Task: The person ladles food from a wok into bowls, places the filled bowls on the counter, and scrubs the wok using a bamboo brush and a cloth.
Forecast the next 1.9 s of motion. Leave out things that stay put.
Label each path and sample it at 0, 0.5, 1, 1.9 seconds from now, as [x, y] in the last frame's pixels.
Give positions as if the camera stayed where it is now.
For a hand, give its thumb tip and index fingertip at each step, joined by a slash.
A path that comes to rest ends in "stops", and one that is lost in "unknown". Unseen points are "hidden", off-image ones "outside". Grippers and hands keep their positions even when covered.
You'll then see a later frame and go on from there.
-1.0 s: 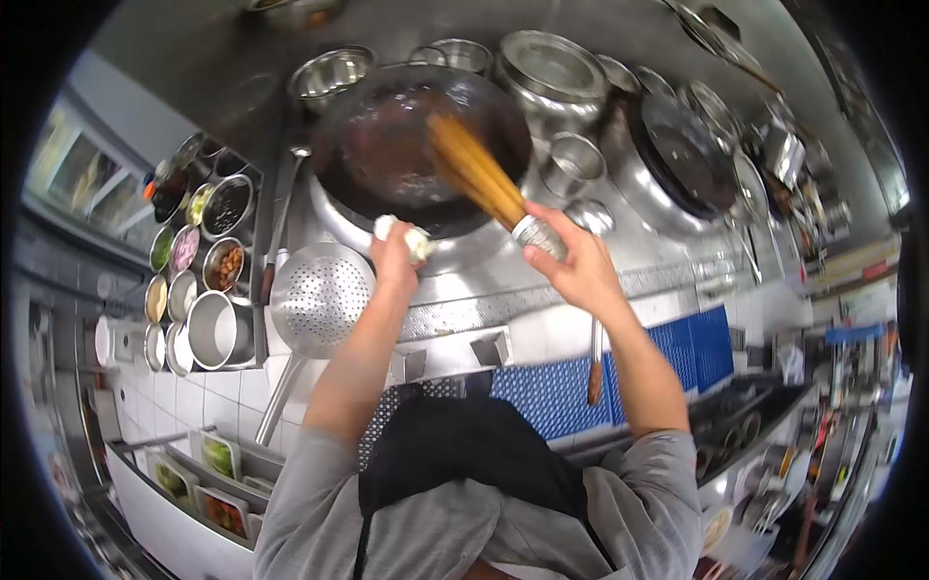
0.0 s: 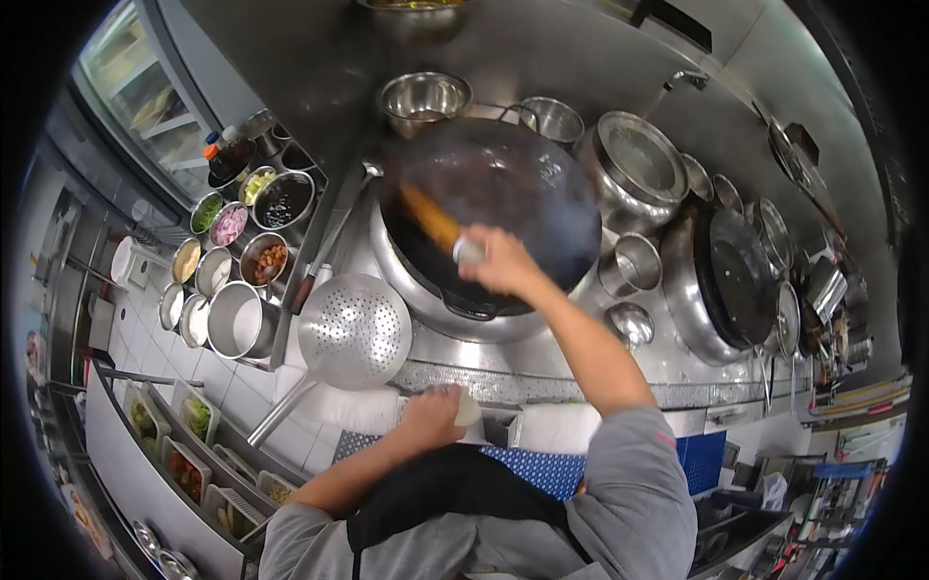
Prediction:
bamboo wok brush: [440, 226] [440, 234] [449, 186] [593, 166]
left hand: [463, 430]/[455, 392] [464, 442]/[467, 396] [469, 444]/[465, 395] [499, 321]/[484, 320]
right hand: [466, 271]/[466, 236] [467, 282]/[470, 249] [457, 230]/[468, 204] [585, 207]/[602, 193]

